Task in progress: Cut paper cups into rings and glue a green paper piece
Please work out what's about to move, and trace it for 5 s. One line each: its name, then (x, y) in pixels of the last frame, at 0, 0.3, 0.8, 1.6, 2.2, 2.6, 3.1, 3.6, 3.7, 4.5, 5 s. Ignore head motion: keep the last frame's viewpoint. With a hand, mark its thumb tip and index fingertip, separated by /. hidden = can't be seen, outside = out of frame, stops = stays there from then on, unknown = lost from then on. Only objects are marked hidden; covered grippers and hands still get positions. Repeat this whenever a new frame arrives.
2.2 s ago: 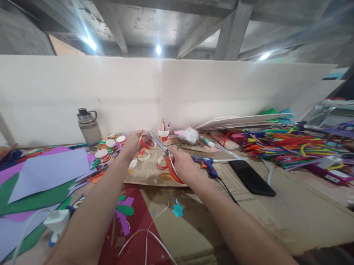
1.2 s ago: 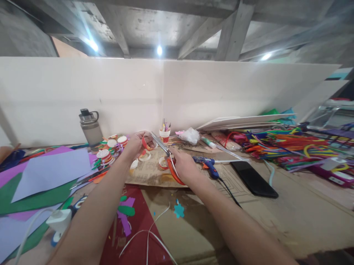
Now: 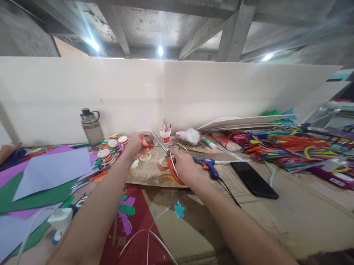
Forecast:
left hand: (155, 138)/(150, 141) (154, 136)/(151, 140) (152, 134)/(150, 137) (153, 135)/(150, 137) (152, 134)/(151, 137) (152, 134)/(150, 137) (155, 137)/(152, 140) (152, 132)/(149, 136) stops

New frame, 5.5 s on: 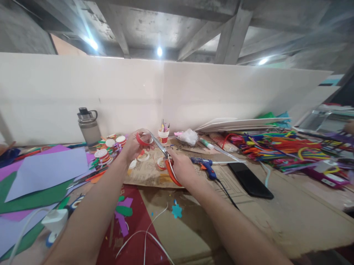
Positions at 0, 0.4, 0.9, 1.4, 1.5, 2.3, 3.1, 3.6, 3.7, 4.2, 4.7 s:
scissors with red and yellow handles: (166, 155) (167, 155) (164, 178) (162, 187) (160, 187) (158, 191) stops
red paper cup ring: (144, 139) (144, 139) (149, 145) (149, 151) (147, 152) (145, 163) (142, 163) stops
short white paper strip: hidden hidden (163, 175) (151, 191) (151, 191) (151, 191) (151, 191) (151, 191) (151, 191) (147, 182) hidden
left hand: (152, 135)/(150, 137) (151, 135)/(149, 138) (150, 140)/(146, 141) (148, 146)/(146, 148) (147, 147)/(144, 150) (147, 160)/(143, 162) (148, 147)/(146, 151) (148, 144)/(147, 148) (148, 144)/(147, 147) (150, 144)/(149, 148) (153, 144)/(151, 149)
right hand: (168, 160)/(166, 152) (166, 158)/(164, 156) (163, 179)/(165, 176) (165, 196)/(160, 186) (162, 194)/(160, 187) (162, 168)/(162, 172) (154, 168)/(151, 169) (146, 170)/(146, 172) (142, 193)/(142, 193) (149, 200)/(144, 196) outside

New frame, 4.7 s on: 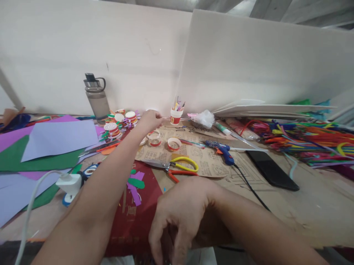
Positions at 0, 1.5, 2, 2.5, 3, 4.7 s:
scissors with red and yellow handles: (169, 168) (169, 168) (169, 168) (172, 167) (169, 152) (189, 130)
red paper cup ring: (173, 145) (170, 128) (164, 125) (149, 120) (126, 108) hidden
left hand: (166, 120)/(163, 125) (170, 127)/(170, 132) (167, 127)/(163, 129) (148, 117)/(147, 120) (117, 106)/(120, 109) unknown
right hand: outside (172, 133)/(168, 134) (171, 132)/(169, 133) (181, 173)/(172, 161) (176, 156)/(167, 149) (178, 130)/(180, 125)

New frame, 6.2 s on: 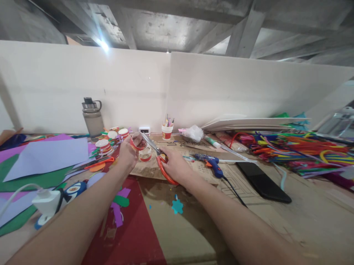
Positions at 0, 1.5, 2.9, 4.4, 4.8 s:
right hand: (160, 159)/(156, 153) (163, 157)/(158, 151) (162, 156)/(159, 148) stops

